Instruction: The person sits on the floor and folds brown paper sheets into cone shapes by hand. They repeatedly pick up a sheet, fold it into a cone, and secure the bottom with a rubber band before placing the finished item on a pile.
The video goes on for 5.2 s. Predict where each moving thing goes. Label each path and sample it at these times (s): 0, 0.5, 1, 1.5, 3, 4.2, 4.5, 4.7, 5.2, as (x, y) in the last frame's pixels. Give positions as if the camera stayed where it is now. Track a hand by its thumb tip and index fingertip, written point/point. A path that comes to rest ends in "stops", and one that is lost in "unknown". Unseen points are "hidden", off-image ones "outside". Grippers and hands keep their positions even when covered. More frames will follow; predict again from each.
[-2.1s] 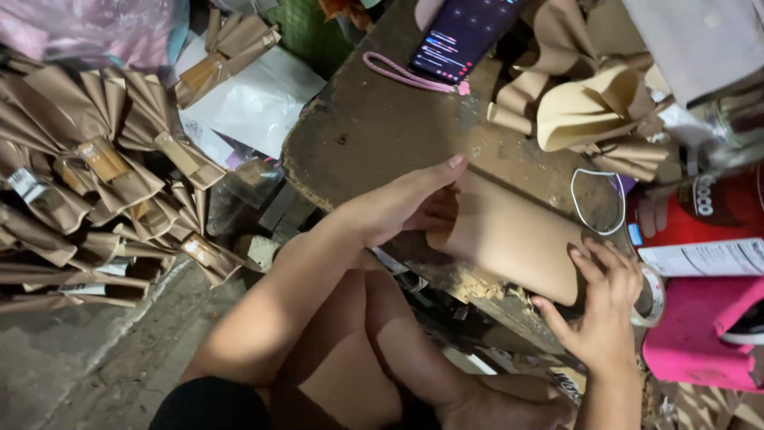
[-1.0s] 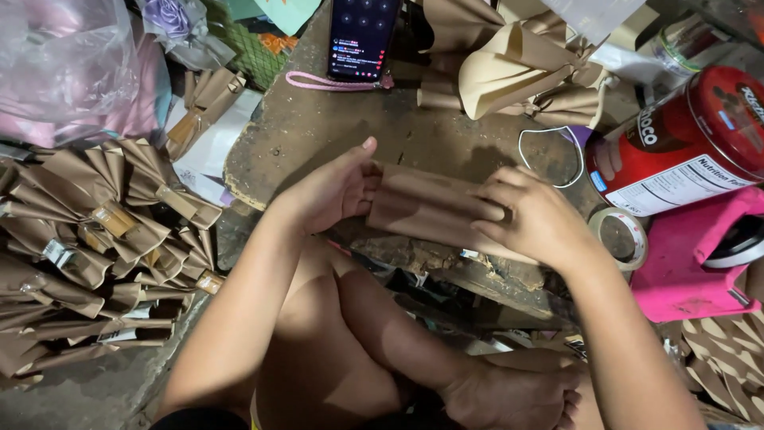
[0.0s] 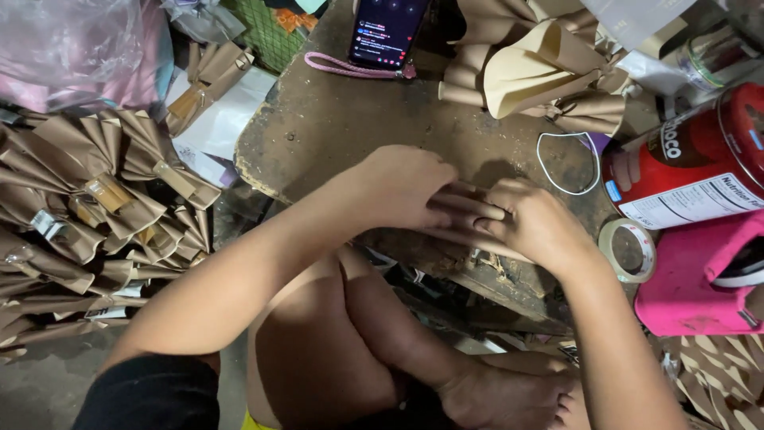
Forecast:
brown paper sheet: (462, 215) (471, 207) (474, 204) (464, 214) (471, 215) (476, 206) (479, 207) (476, 206) (529, 222)
left hand: (444, 219)/(441, 185) (431, 199)/(431, 197) (430, 190)/(426, 195) (420, 202)/(422, 196) (411, 189)/(418, 192) (431, 175)/(422, 185) (429, 179)/(420, 185) (431, 180)/(420, 185) (429, 192)/(420, 183)
right hand: (489, 228)/(496, 215) (489, 224)/(487, 210) (468, 212)/(480, 187) (485, 222)/(478, 193) (437, 212)/(443, 203) (451, 237)/(497, 194) (479, 240)/(527, 200) (490, 239)/(543, 209) (450, 204)/(456, 185)

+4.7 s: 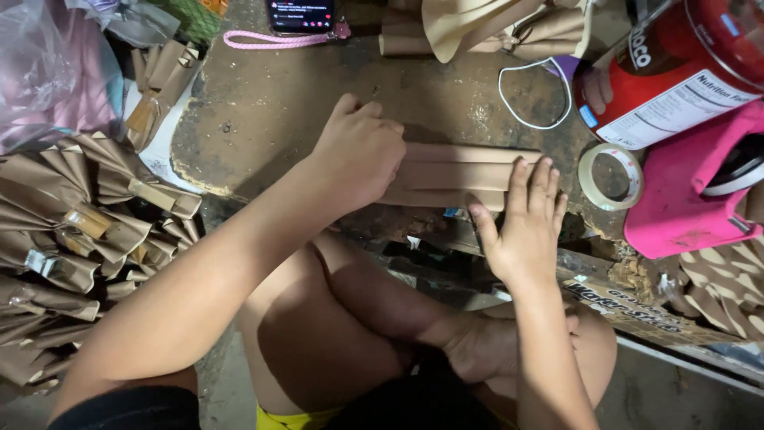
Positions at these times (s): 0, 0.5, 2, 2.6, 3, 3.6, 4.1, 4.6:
brown paper sheet: (448, 174) (506, 180) (502, 163) (497, 147) (504, 161) (513, 158) (509, 163) (511, 155)
left hand: (393, 157)/(384, 164) (397, 169)/(385, 161) (391, 184)/(379, 161) (333, 161)/(333, 133) (391, 163)/(398, 151) (388, 163)/(389, 159) (394, 165)/(390, 168) (392, 169)/(386, 163)
right hand: (469, 206)/(520, 161) (419, 178)/(422, 156) (423, 194)/(426, 184) (408, 178)/(412, 163) (397, 188)/(401, 160) (431, 199)/(431, 179) (431, 190)/(430, 178) (427, 190)/(422, 154)

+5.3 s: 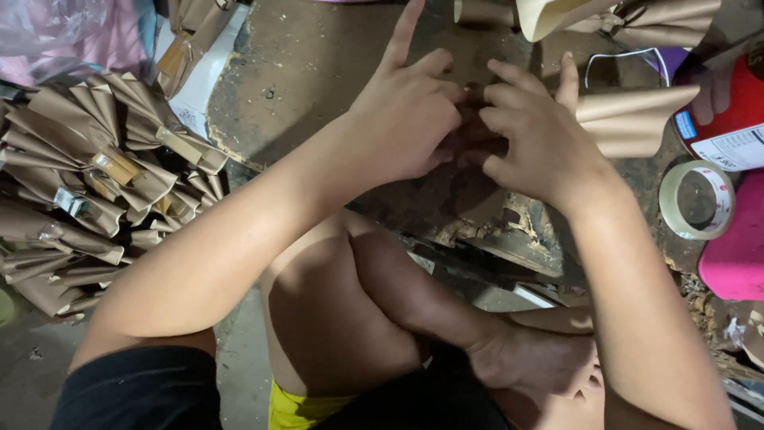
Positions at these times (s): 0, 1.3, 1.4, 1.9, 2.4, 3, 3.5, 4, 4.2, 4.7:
brown paper sheet: (591, 123) (591, 114) (589, 110) (601, 91) outside outside outside outside outside outside
left hand: (446, 145)/(440, 128) (453, 129)/(436, 122) (451, 130)/(434, 120) (368, 129)/(361, 135) outside outside outside outside outside outside
right hand: (487, 159)/(482, 139) (494, 133)/(480, 107) (477, 119)/(479, 102) (476, 106)/(488, 110) (629, 417)/(707, 419) outside (641, 425)/outside outside outside outside

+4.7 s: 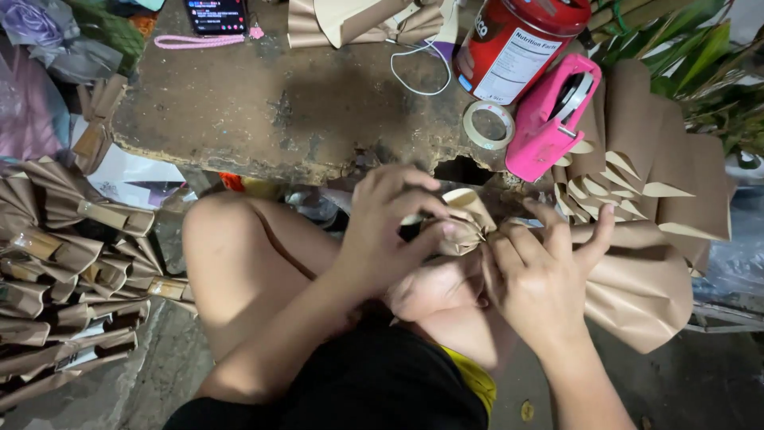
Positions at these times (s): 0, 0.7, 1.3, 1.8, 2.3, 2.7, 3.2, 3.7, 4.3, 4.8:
brown paper sheet: (597, 272) (590, 271) (503, 233) (515, 251) (490, 261) (494, 253) (482, 249) (614, 296) (671, 326) (664, 332)
left hand: (450, 230)/(443, 217) (448, 232)/(429, 217) (434, 228)/(437, 211) (490, 267)/(481, 240) (470, 268)/(474, 253) (470, 266)/(466, 259) (475, 263)/(469, 263) (539, 229)/(548, 226) (578, 101)/(570, 85) (541, 162)/(535, 169)
right hand: (485, 240)/(497, 234) (471, 255)/(481, 244) (503, 246)/(509, 244) (489, 268)/(494, 270) (482, 258)/(486, 254) (487, 268)/(479, 249) (482, 269)/(486, 267) (599, 301)/(607, 298) (655, 327)/(672, 318) (647, 330)/(658, 327)

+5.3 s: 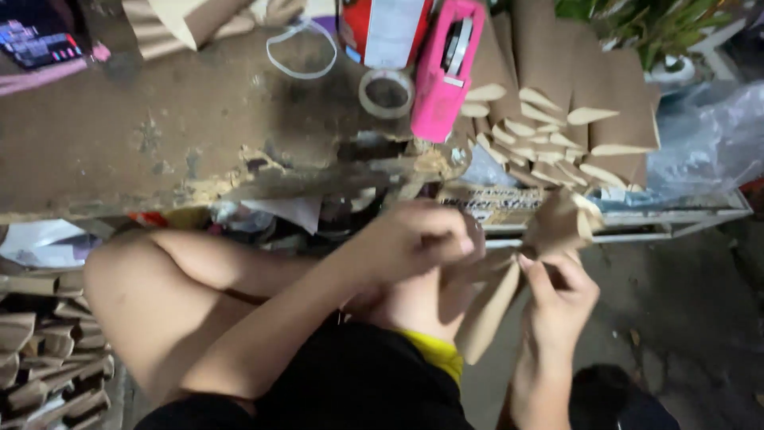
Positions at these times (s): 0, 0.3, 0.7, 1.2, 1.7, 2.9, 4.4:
brown paper sheet: (531, 248) (496, 245) (494, 243) (488, 246) (499, 238) (472, 245) (476, 239)
left hand: (464, 250)/(463, 254) (473, 271)/(454, 269) (473, 257)/(451, 254) (465, 253)/(445, 250) (431, 215)/(420, 170) (452, 257)/(464, 217) (452, 250)/(438, 254)
right hand: (525, 266)/(529, 265) (481, 263)/(489, 268) (485, 265)/(490, 265) (490, 257)/(485, 264) (505, 234)/(503, 243) (483, 242)/(480, 252) (476, 242)/(484, 252)

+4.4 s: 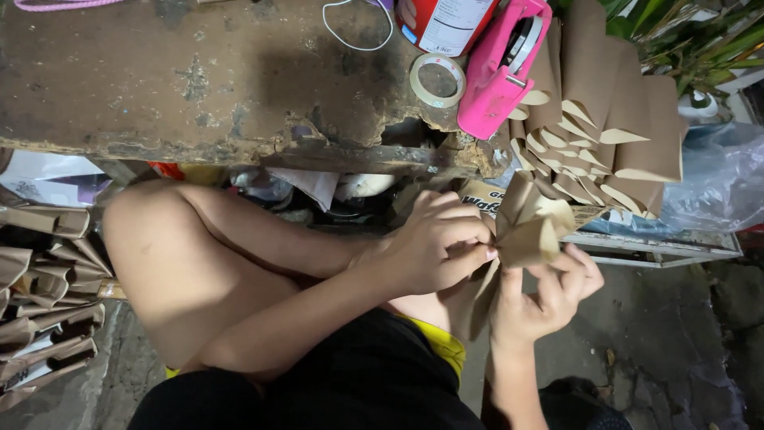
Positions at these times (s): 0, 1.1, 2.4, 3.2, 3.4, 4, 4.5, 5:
brown paper sheet: (516, 242) (535, 243) (484, 263) (494, 239) (509, 235) (513, 238) (507, 223) (482, 213)
left hand: (495, 250)/(480, 252) (497, 258)/(496, 254) (477, 256)/(487, 241) (479, 242)/(460, 236) (475, 245)/(470, 244) (476, 245)/(469, 235) (476, 244)/(483, 242) (462, 223)/(465, 217)
right hand: (509, 246)/(516, 257) (528, 248)/(530, 252) (491, 267)/(496, 255) (490, 273)/(506, 274) (495, 261)/(512, 247) (495, 273)/(506, 270) (475, 252)/(492, 251) (476, 267)/(470, 224)

